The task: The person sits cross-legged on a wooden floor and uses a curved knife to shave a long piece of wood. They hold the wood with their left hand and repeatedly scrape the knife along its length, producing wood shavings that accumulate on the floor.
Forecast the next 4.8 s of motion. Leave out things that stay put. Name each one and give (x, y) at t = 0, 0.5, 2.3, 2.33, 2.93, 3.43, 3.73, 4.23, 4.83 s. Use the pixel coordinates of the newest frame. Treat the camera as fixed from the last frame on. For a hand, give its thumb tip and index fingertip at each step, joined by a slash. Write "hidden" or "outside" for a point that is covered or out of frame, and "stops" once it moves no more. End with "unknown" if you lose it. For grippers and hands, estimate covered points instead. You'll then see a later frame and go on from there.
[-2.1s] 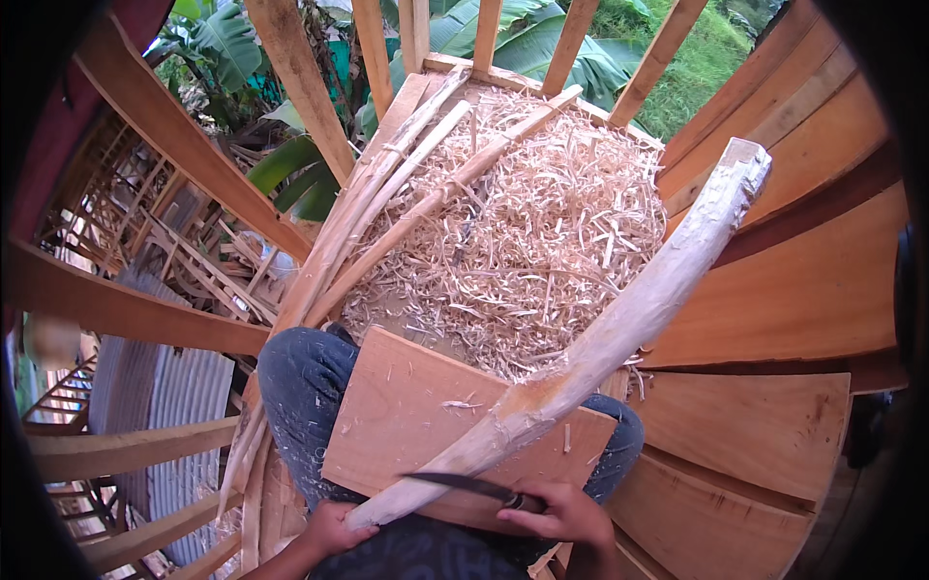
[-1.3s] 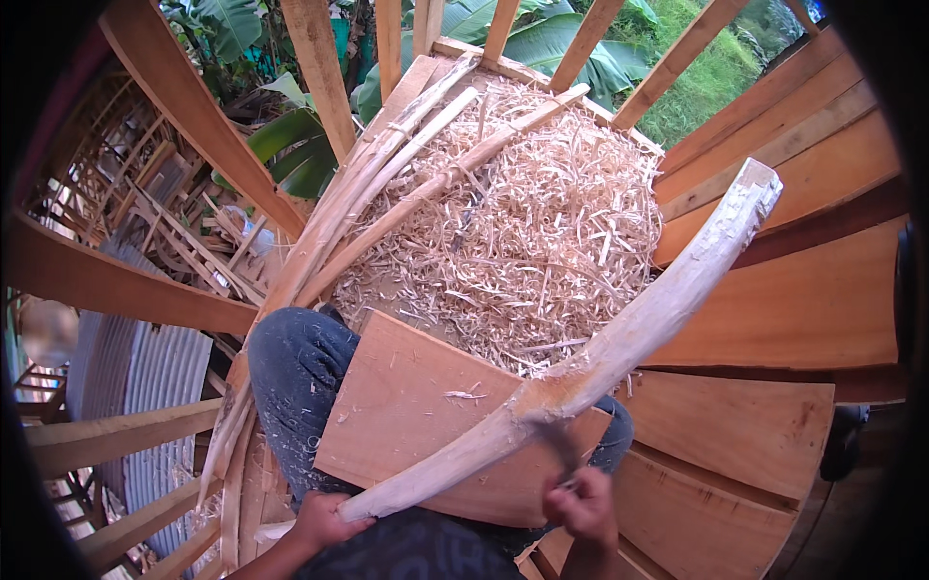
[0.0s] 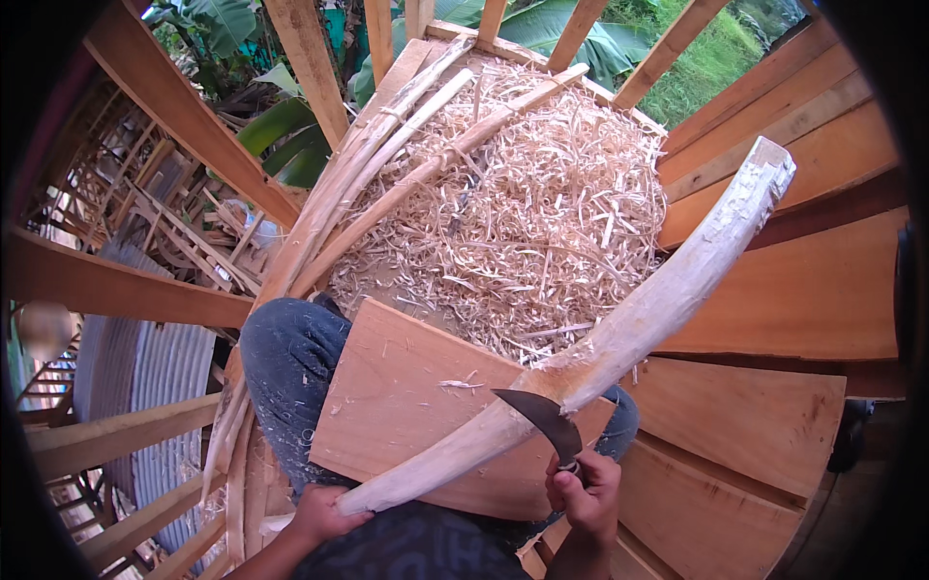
long pale curved wood piece with a brown knot: (549, 387) (536, 397) (537, 399) (536, 399) (535, 392) (533, 378) (518, 364) (526, 366) (535, 380)
curved knife with dark handle: (556, 425) (576, 424) (584, 445) (569, 446) (545, 433) (544, 425) (528, 410) (544, 413) (538, 421)
right hand: (553, 471)/(552, 474) (531, 472)/(539, 462) (570, 493)/(557, 489) (561, 494)/(550, 489) (538, 490)/(529, 486) (533, 488)/(525, 484) (513, 472)/(517, 462) (520, 459)/(538, 448) (526, 475)/(526, 463)

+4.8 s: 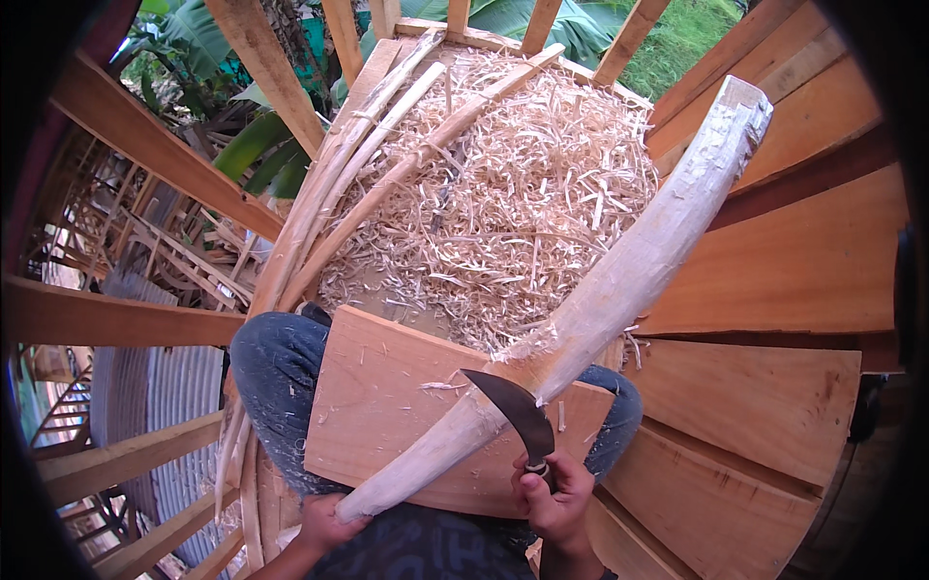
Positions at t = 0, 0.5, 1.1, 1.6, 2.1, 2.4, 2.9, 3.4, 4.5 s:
long pale curved wood piece with a brown knot: (531, 373) (530, 373) (532, 372) (538, 381) (535, 386) (543, 387) (560, 389) (567, 383) (532, 379)
curved knife with dark handle: (527, 418) (519, 422) (517, 421) (534, 433) (517, 452) (537, 445) (541, 441) (549, 433) (542, 432)
right hand: (517, 475)/(517, 463) (514, 483)/(508, 472) (510, 493)/(497, 477) (535, 507)/(520, 492) (529, 517)/(518, 498) (546, 521)/(531, 505) (545, 512)/(533, 499) (545, 504)/(536, 484) (527, 498)/(523, 480)

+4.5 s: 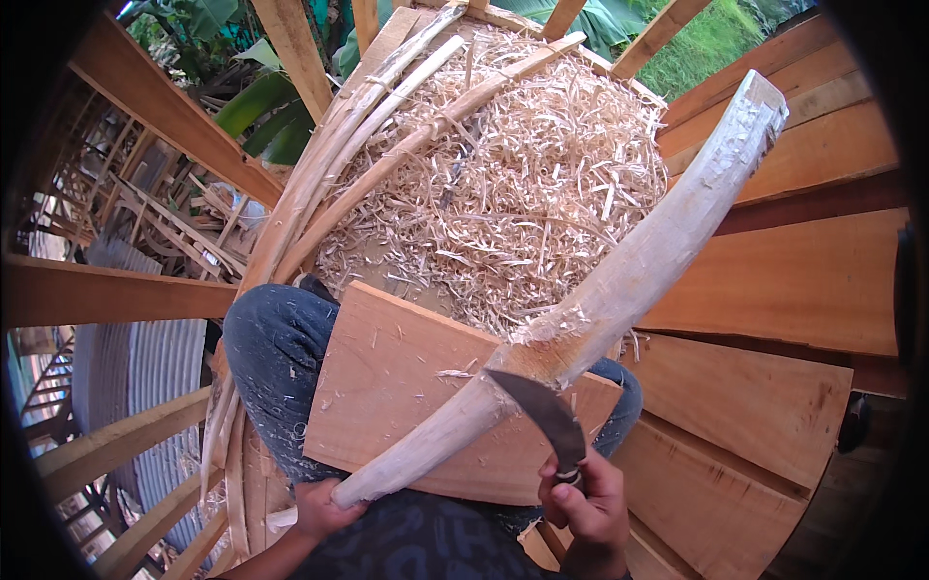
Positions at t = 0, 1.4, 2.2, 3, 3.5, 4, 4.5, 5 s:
long pale curved wood piece with a brown knot: (533, 364) (551, 376) (502, 355) (510, 372) (511, 378) (523, 361) (523, 376) (524, 381)
curved knife with dark handle: (557, 422) (605, 394) (468, 433) (462, 431) (485, 422) (517, 394) (529, 368) (552, 366)
left hand: (367, 502)/(344, 497) (370, 514)/(345, 504) (352, 522)/(320, 513) (347, 519)/(320, 513) (352, 522)/(324, 514) (357, 524)/(329, 516) (363, 520)/(333, 507) (364, 521)/(336, 506)
right hand: (541, 489)/(537, 470) (579, 434)/(578, 416) (479, 455)/(516, 464) (491, 438)/(535, 450) (507, 426)/(552, 434) (508, 423)/(558, 436) (523, 397)/(572, 419) (536, 400)/(586, 417)

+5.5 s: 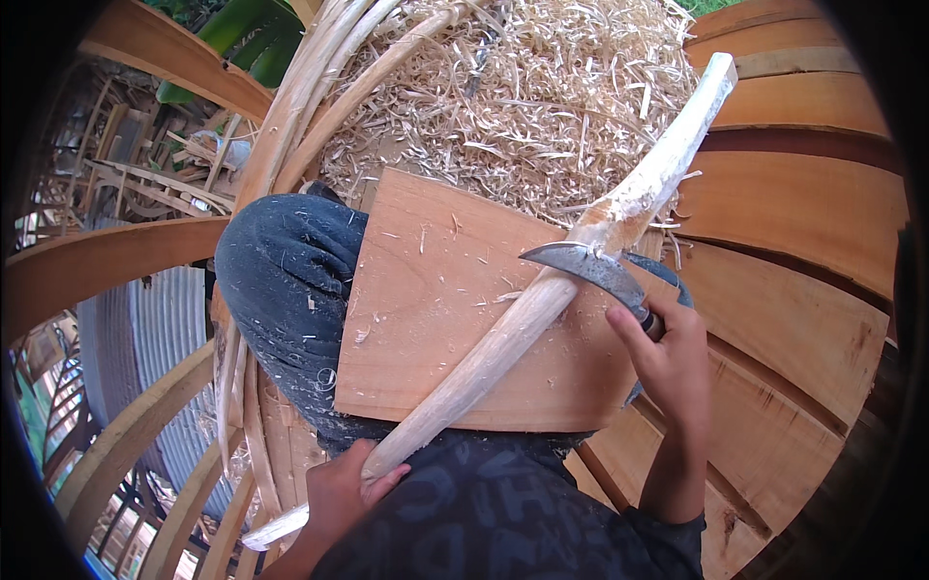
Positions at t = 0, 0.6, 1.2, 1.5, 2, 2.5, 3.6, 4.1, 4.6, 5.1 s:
long pale curved wood piece with a brown knot: (563, 284) (525, 278) (513, 274) (510, 278) (504, 274) (505, 273) (550, 272) (546, 273) (568, 276) (566, 284)
curved knife with dark handle: (598, 271) (531, 339) (535, 319) (533, 333) (534, 338) (529, 336) (562, 320) (554, 318) (578, 322) (573, 332)
left hand: (407, 471)/(375, 457) (377, 486)/(364, 468) (377, 487)/(351, 476) (375, 484)/(349, 475) (376, 479)/(350, 472) (380, 479)/(353, 470) (388, 475)/(365, 466) (387, 475)/(364, 466) (392, 469)/(370, 460) (394, 467)/(372, 457)
right hand: (614, 319)/(639, 330) (584, 401)/(569, 385) (580, 393)/(569, 373) (582, 405)/(572, 381) (583, 409)/(576, 383) (554, 395)/(572, 367) (581, 403)/(585, 372) (581, 403)/(581, 375) (610, 397)/(607, 371) (602, 403)/(594, 387)

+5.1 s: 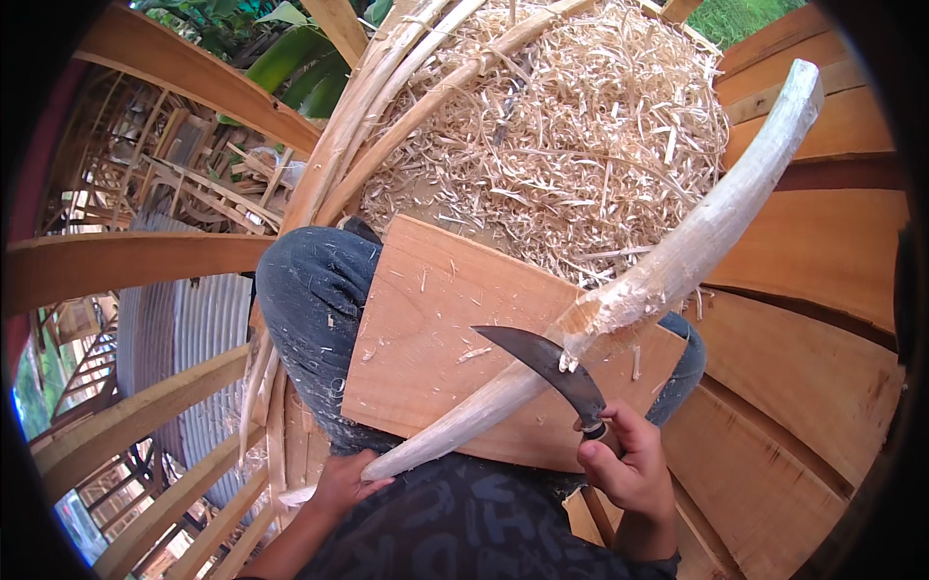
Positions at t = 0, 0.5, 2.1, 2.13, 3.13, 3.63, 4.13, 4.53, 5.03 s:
long pale curved wood piece with a brown knot: (581, 328) (593, 329) (590, 331) (590, 332) (593, 330) (601, 327) (605, 327) (592, 335) (588, 332)
curved knife with dark handle: (562, 371) (564, 373) (544, 377) (528, 386) (564, 381) (579, 371) (585, 366) (496, 428) (666, 375)
right hand: (581, 443)/(578, 427) (556, 441)/(579, 429) (530, 446)/(549, 436) (527, 453)/(543, 442) (547, 427)/(569, 420) (558, 445)/(571, 435) (560, 454)/(567, 440) (551, 459)/(561, 448) (592, 446)/(604, 445)

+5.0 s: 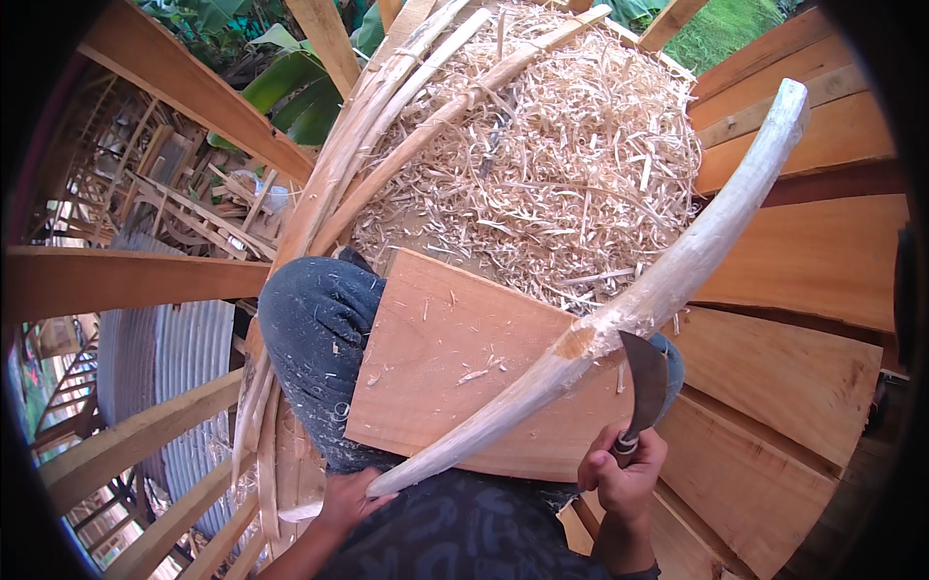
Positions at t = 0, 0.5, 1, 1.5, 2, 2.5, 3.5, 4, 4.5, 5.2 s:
long pale curved wood piece with a brown knot: (572, 352) (537, 338) (536, 316) (536, 314) (526, 314) (527, 325) (523, 327) (536, 340) (536, 341) (531, 346)
curved knife with dark handle: (649, 384) (604, 398) (565, 427) (484, 442) (502, 408) (469, 438) (504, 400) (482, 424) (519, 385) (481, 421)
left hand: (398, 496)/(380, 484) (403, 508)/(387, 495) (424, 498)/(430, 503) (435, 495)/(430, 500) (426, 498)/(421, 501) (428, 497)/(425, 501) (426, 503)/(424, 503) (430, 505)/(429, 503) stops
right hand: (586, 452)/(596, 452) (586, 425)/(587, 434) (553, 446)/(572, 448) (494, 464)/(539, 467) (505, 434)/(550, 444) (482, 455)/(531, 459) (502, 431)/(550, 443) (503, 435)/(552, 447) (520, 416)/(567, 431) (518, 422)/(566, 433)

